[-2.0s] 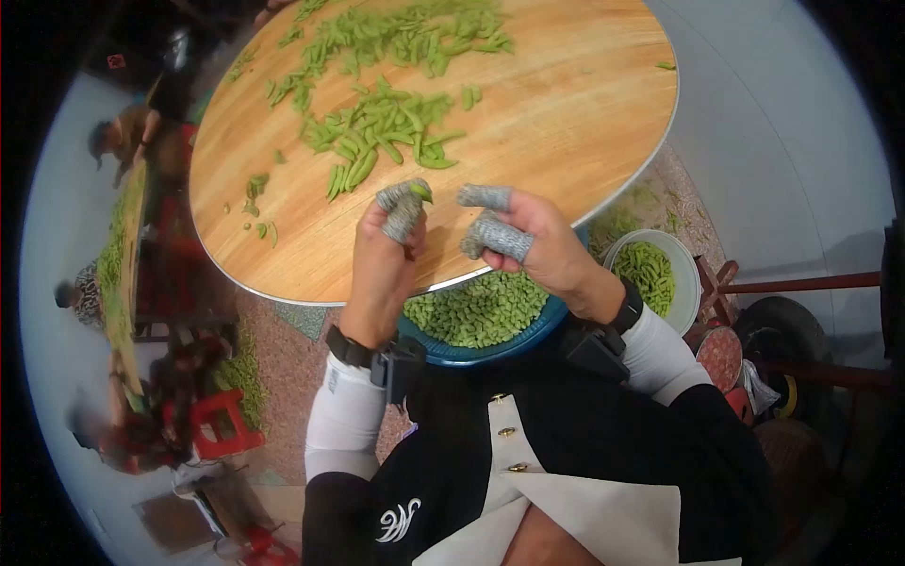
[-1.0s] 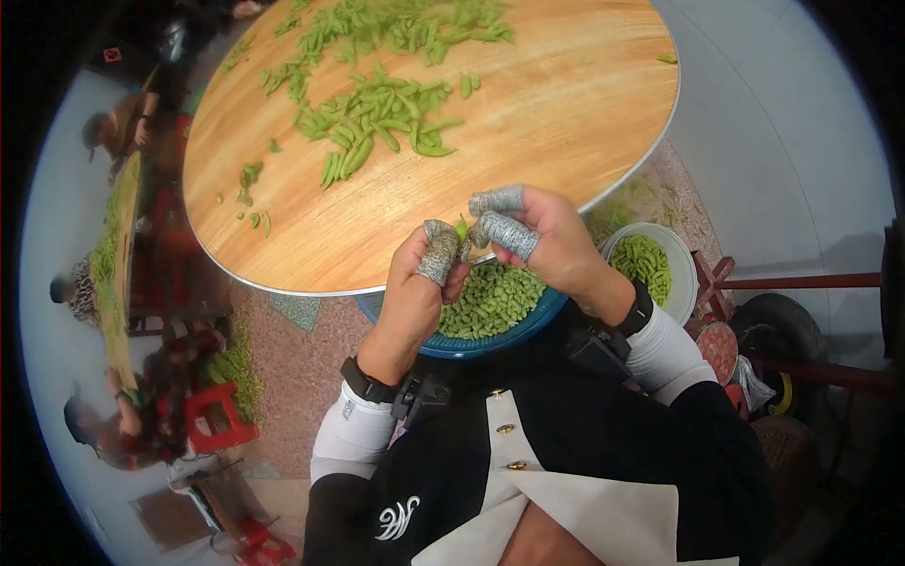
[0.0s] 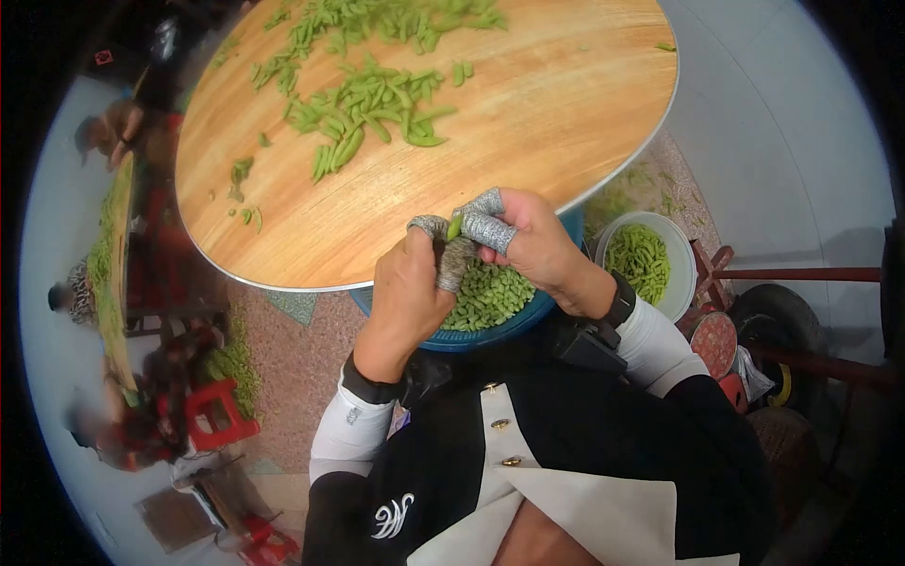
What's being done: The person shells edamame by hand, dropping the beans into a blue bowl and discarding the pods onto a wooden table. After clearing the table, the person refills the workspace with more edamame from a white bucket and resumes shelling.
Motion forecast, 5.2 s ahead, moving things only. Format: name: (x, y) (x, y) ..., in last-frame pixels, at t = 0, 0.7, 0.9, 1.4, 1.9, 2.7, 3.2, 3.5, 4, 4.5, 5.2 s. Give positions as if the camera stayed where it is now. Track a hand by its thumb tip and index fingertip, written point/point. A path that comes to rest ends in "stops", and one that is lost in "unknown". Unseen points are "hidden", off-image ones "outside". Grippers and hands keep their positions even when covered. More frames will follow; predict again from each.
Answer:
green edamame pod: (427, 140) (427, 140) (427, 140) (427, 140) (434, 138) (461, 224) (451, 218) (452, 214) (452, 216) (444, 226) (438, 224)
left hand: (443, 254)/(444, 242) (444, 235)/(444, 236) (450, 247)/(445, 244) (450, 297)/(469, 259) (418, 161)/(421, 139) (448, 232)/(454, 225) (439, 266)/(439, 234) (438, 268)/(435, 241) (445, 267)/(440, 239) (418, 223)/(440, 239) (433, 230)/(439, 230)
right hand: (464, 228)/(458, 229) (469, 236)/(466, 238) (466, 244)/(464, 249) (562, 248)/(562, 237) (636, 222)/(640, 221) (482, 203)/(471, 207) (471, 225)/(467, 233) (467, 221)/(466, 231) (463, 221)/(464, 228) (467, 227)/(461, 229) (455, 242)/(455, 237)

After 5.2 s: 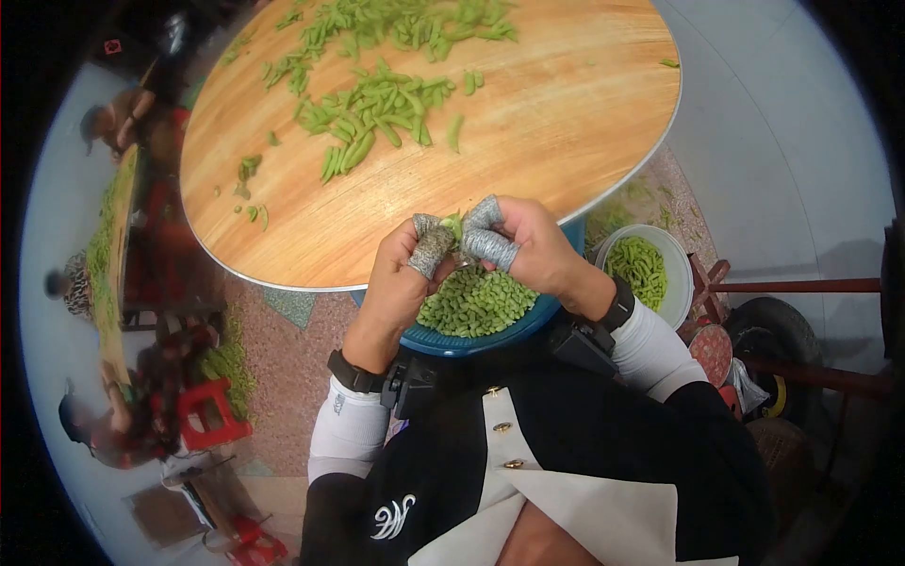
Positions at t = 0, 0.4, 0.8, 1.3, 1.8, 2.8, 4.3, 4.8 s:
green edamame pod: (452, 226) (447, 225) (454, 228) (455, 234) (450, 231) (518, 204) hidden hidden
left hand: (445, 233)/(451, 234) (440, 220)/(448, 231) (453, 243)/(454, 239) (447, 238)/(454, 221) (449, 241)/(443, 220) (468, 304)/(483, 289) (391, 85)/(396, 83) (387, 83)/(394, 83)
right hand: (467, 246)/(466, 241) (467, 245)/(463, 236) (476, 243)/(476, 238) (478, 232)/(476, 235) (469, 236)/(471, 233) (543, 199)/(537, 193) (411, 71)/(406, 75) (413, 74)/(409, 77)

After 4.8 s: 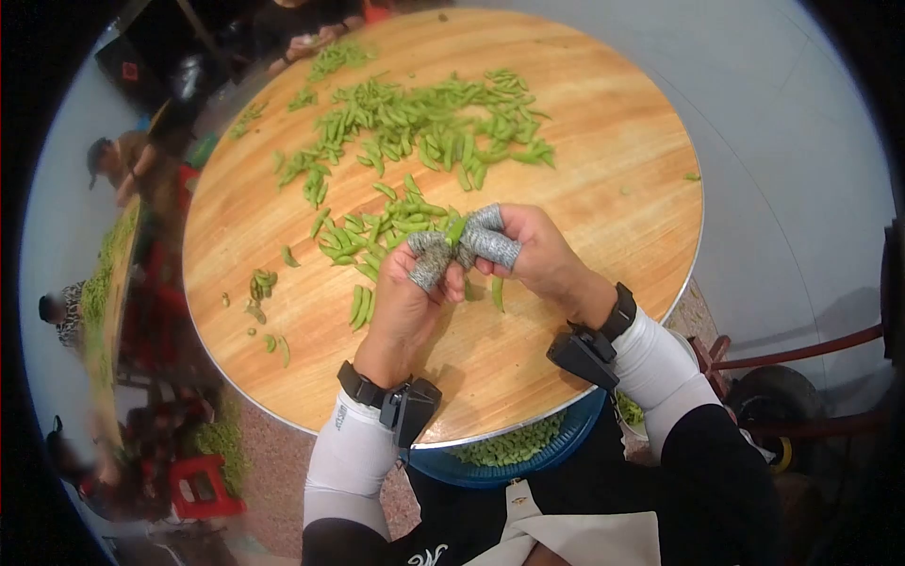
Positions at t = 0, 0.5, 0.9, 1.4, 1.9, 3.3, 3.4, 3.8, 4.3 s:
green edamame pod: (455, 231) (459, 232) (457, 240) (457, 243) (462, 249) (456, 253) (459, 252) (458, 247) (510, 228)
left hand: (442, 249)/(448, 246) (447, 249)/(452, 246) (461, 255)/(457, 248) (433, 244)/(444, 256) (452, 251)/(463, 251) (454, 259)/(455, 250) (458, 261)/(458, 248) (435, 255)/(438, 235) (446, 285)/(454, 259)
right hand: (473, 241)/(468, 243) (471, 242)/(467, 242) (469, 242)/(469, 245) (470, 252)/(464, 252) (473, 241)/(466, 245) (469, 255)/(466, 259) (471, 248)/(468, 254) (478, 236)/(473, 236) (511, 205)/(506, 196)

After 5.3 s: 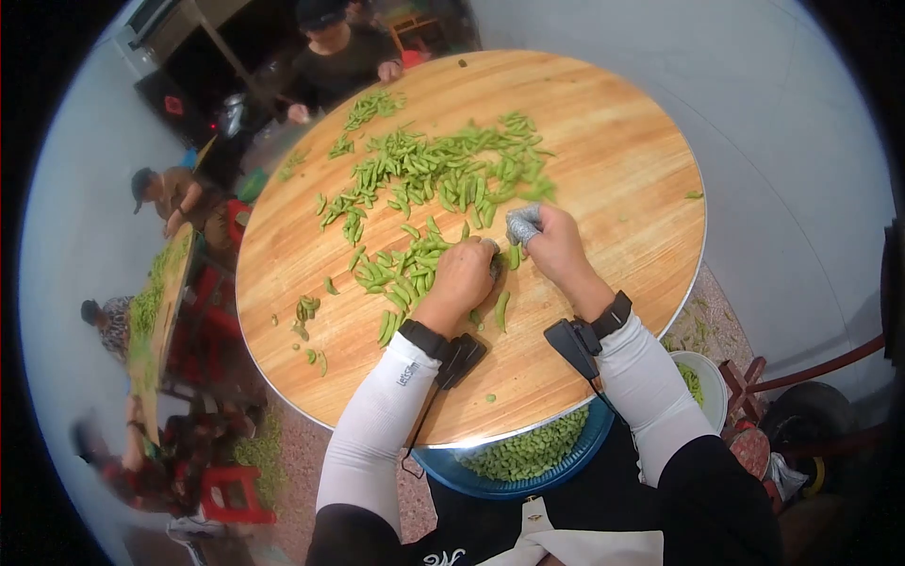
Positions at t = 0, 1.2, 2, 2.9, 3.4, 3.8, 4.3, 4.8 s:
green edamame pod: (495, 258) (455, 277) (459, 276) (455, 282) (455, 286) (459, 282) (460, 278) (523, 200)
left hand: (489, 264)/(486, 256) (455, 298)/(452, 287) (460, 309)/(453, 285) (445, 279)/(454, 279) (448, 278)/(453, 279) (452, 289)/(453, 276) (436, 282)/(443, 282) (482, 403)/(493, 392)
right hand: (514, 225)/(515, 229) (463, 277)/(462, 280) (463, 279)/(466, 282) (466, 275)/(461, 273) (460, 286)/(461, 286) (463, 282)/(467, 285) (474, 273)/(474, 276) (535, 205)/(535, 203)

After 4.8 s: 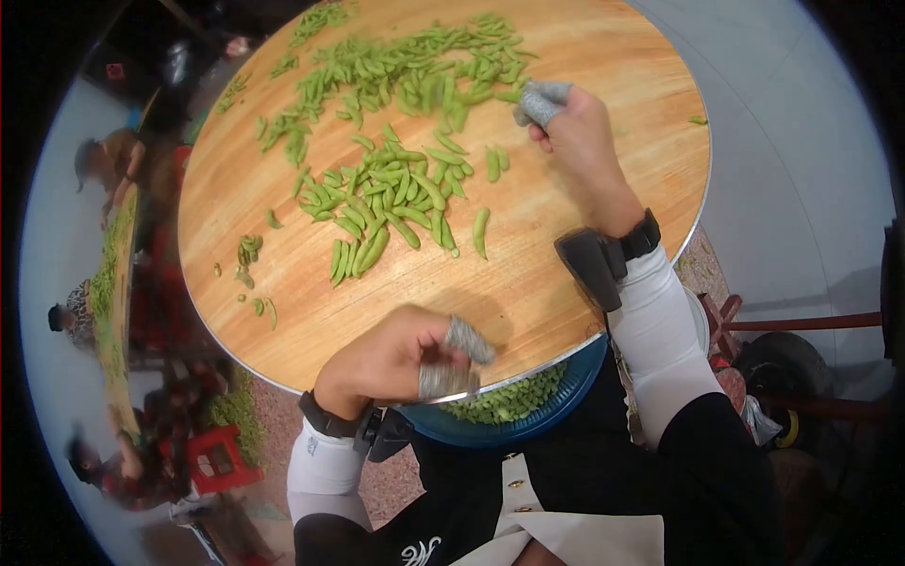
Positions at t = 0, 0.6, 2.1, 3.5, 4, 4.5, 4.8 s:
long green edamame pod: (479, 232) (471, 220) (425, 185) (417, 190) (419, 188) (432, 195) (423, 192)
left hand: (469, 364)/(481, 347) (452, 219)/(457, 198) (431, 203)/(416, 188) (396, 191)/(421, 210) (403, 193)/(419, 207) (408, 193)/(428, 204) (427, 207)/(431, 205)
right hand: (527, 103)/(525, 100) (505, 107)/(502, 112) (445, 180)/(444, 187) (432, 193)/(433, 196) (432, 198)/(434, 199) (441, 193)/(440, 194) (442, 198)/(440, 199)

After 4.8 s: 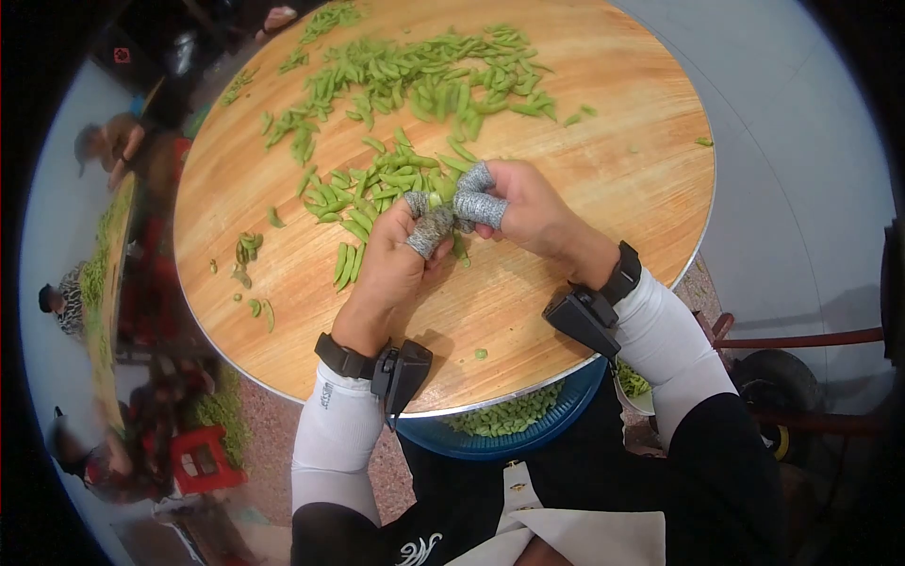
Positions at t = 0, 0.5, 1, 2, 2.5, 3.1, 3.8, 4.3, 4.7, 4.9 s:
long green edamame pod: (443, 198) (443, 210) (450, 211) (445, 207) (441, 212) (445, 215) (450, 204) (445, 210) (581, 81) hidden
left hand: (447, 214)/(449, 212) (431, 204)/(438, 208) (438, 217)/(442, 207) (445, 220)/(446, 209) (427, 215)/(429, 212) (434, 221)/(435, 219) (443, 230)/(436, 209) (423, 205)/(441, 215) (449, 226)/(438, 218) (451, 243)/(433, 236)
right hand: (461, 206)/(459, 206) (464, 206)/(467, 210) (464, 197)/(463, 203) (455, 219)/(457, 219) (463, 207)/(458, 212) (457, 215)/(453, 218) (465, 201)/(463, 209) (462, 200)/(457, 205) (601, 99)/(592, 98) (608, 97)/(598, 94)

